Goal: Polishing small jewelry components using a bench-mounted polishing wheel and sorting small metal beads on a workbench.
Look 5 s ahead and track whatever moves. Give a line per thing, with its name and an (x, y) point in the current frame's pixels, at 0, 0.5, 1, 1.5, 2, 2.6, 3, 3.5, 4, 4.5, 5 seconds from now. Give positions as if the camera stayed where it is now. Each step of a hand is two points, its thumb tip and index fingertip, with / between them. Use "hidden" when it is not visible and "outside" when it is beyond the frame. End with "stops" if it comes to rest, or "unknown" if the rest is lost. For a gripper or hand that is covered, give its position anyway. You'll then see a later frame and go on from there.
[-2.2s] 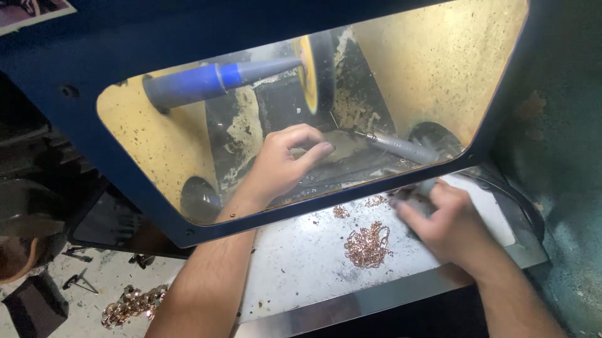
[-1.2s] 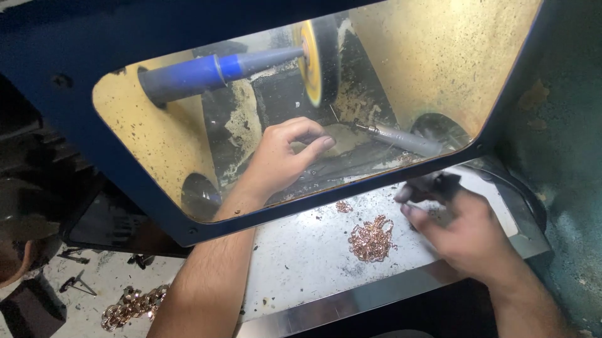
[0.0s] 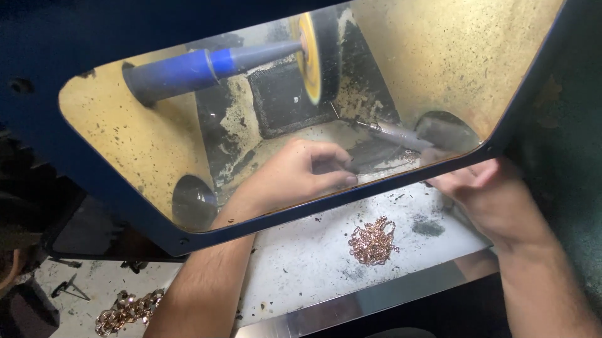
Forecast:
black leather finger guard: (442, 143) (433, 145) (342, 148) (345, 158) (355, 157) (368, 159) (368, 159) (370, 160) (374, 157) (372, 159) (366, 152)
left hand: (355, 181)/(352, 177) (338, 203)/(329, 194) (316, 206)/(316, 207) (319, 212)/(316, 200) (317, 205)/(311, 198) (320, 212)/(307, 193) (320, 212)/(301, 203) (321, 203)/(297, 196) (327, 206)/(295, 186) (330, 207)/(296, 187) (326, 201)/(293, 187)
right hand: (429, 176)/(422, 173) (416, 185)/(417, 199) (340, 191)/(323, 154) (339, 211)/(321, 165) (342, 215)/(331, 160) (347, 215)/(332, 160) (342, 213)/(330, 162) (339, 214)/(339, 158) (340, 214)/(340, 157) (338, 216)/(337, 162) (335, 210)/(336, 149)

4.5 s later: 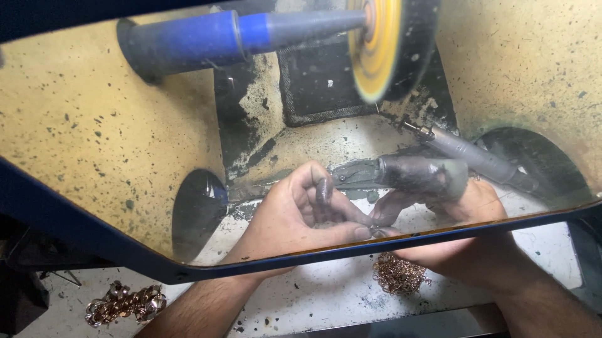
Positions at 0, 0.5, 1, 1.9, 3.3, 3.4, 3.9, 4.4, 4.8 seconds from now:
black leather finger guard: (422, 176) (418, 167) (421, 169) (427, 170) (435, 176) (434, 177) (431, 178) (434, 169) (422, 167)
left hand: (366, 233)/(327, 202) (363, 224)/(324, 201) (360, 229)/(339, 195) (363, 223)/(353, 205) (369, 224)/(356, 214) (369, 224)/(356, 214) (368, 225)/(357, 215) (371, 232)/(355, 210) (369, 226)/(351, 206)
right hand: (372, 242)/(379, 175) (370, 235)/(383, 159) (375, 230)/(384, 160) (378, 222)/(393, 161) (378, 234)/(394, 166) (378, 233)/(399, 165) (377, 233)/(390, 170) (378, 238)/(388, 161) (382, 237)/(388, 161)

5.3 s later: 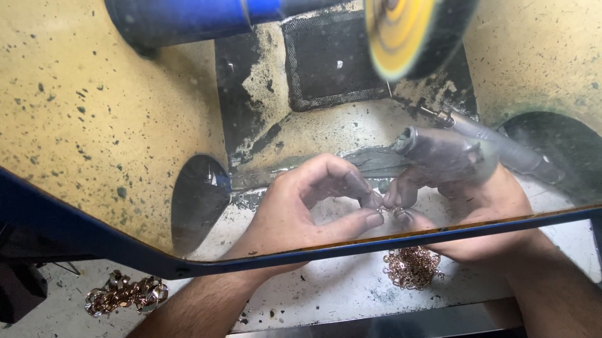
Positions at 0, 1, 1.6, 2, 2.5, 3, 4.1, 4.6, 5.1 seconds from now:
black leather finger guard: (449, 154) (435, 162) (449, 146) (419, 156) (427, 161) (422, 141) (416, 169) (413, 168) (407, 169)
short rose-gold chain: (385, 208) (381, 215) (394, 200) (379, 203) (371, 201) (371, 197) (363, 214) stops
left hand: (378, 222)/(363, 196) (376, 220)/(356, 183) (376, 229)/(373, 203) (369, 208)/(370, 201) (369, 210)/(366, 191) (365, 205)/(364, 192) (363, 222)/(364, 216) (362, 216)/(369, 211) (363, 216)/(361, 213)
right hand: (394, 224)/(396, 143) (386, 227)/(389, 150) (411, 204)/(416, 138) (393, 201)/(381, 164) (385, 209)/(385, 153) (393, 204)/(392, 138) (386, 239)/(380, 168) (389, 239)/(383, 210) (383, 236)/(383, 212)

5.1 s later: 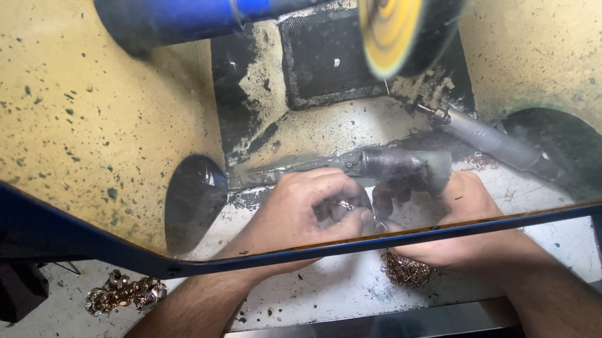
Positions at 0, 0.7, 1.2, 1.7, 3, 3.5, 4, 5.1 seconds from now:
black leather finger guard: (405, 167) (425, 155) (390, 175) (380, 269) (352, 257) (346, 277) (341, 271) (341, 271)
short rose-gold chain: (359, 210) (359, 217) (351, 224) (351, 224) (351, 224) (351, 224) (351, 224) hidden
short rose-gold chain: (477, 161) (477, 161) (477, 161) hidden (532, 170) (524, 172) (414, 202) (367, 203)
left hand: (361, 214)/(359, 211) (362, 236)/(356, 217) (338, 229)/(340, 222) (386, 294)/(378, 267) (367, 260)/(338, 234) (350, 316)/(336, 281) (382, 239)/(396, 204) (357, 203)/(365, 196)
right hand: (382, 235)/(382, 210) (390, 212)/(387, 149) (407, 206)/(360, 180) (393, 287)/(398, 293) (533, 182)/(525, 163) (532, 172)/(530, 166) (417, 206)/(417, 177) (376, 209)/(364, 187)

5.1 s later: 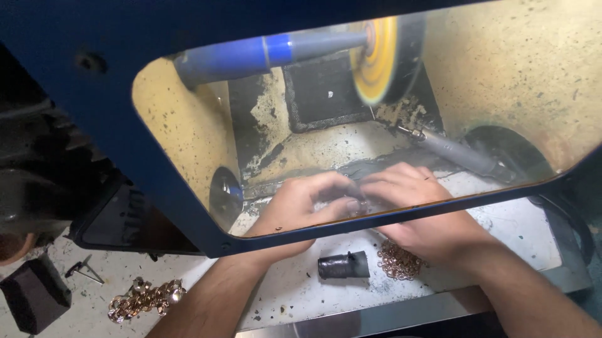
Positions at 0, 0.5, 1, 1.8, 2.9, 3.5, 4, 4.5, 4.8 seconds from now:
short rose-gold chain: (363, 203) (364, 197) (374, 205) (370, 213) (367, 209) (380, 197) (355, 208) (365, 237) (365, 237)
left hand: (355, 204)/(361, 200) (335, 198)/(353, 192) (370, 211)/(366, 199) (357, 217)/(368, 213) (364, 220)/(355, 204) (365, 217)/(359, 208) (350, 203)/(345, 197) (356, 314)/(348, 273) (336, 304)/(329, 288)
right hand: (370, 213)/(358, 195) (389, 209)/(382, 178) (390, 210)/(391, 176) (392, 230)/(394, 179) (380, 227)/(387, 190) (395, 204)/(398, 180) (381, 216)/(361, 203) (360, 242)/(357, 208) (368, 230)/(341, 214)

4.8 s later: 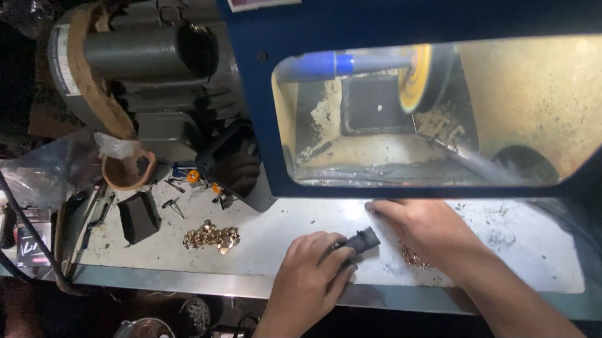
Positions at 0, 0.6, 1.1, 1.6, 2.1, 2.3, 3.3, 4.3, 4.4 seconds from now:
left hand: (351, 266)/(348, 253) (341, 255)/(338, 240) (317, 230)/(310, 213) (327, 201)/(321, 199) (325, 193)/(324, 187) (331, 199)/(323, 185) (315, 205)/(312, 208) (249, 246)/(246, 233) (269, 240)/(270, 232)
right hand: (391, 224)/(370, 207) (400, 209)/(385, 203) (404, 221)/(384, 206) (384, 221)/(373, 202) (390, 222)/(377, 204) (393, 222)/(382, 204) (386, 250)/(363, 224) (396, 231)/(382, 206) (407, 241)/(396, 219)

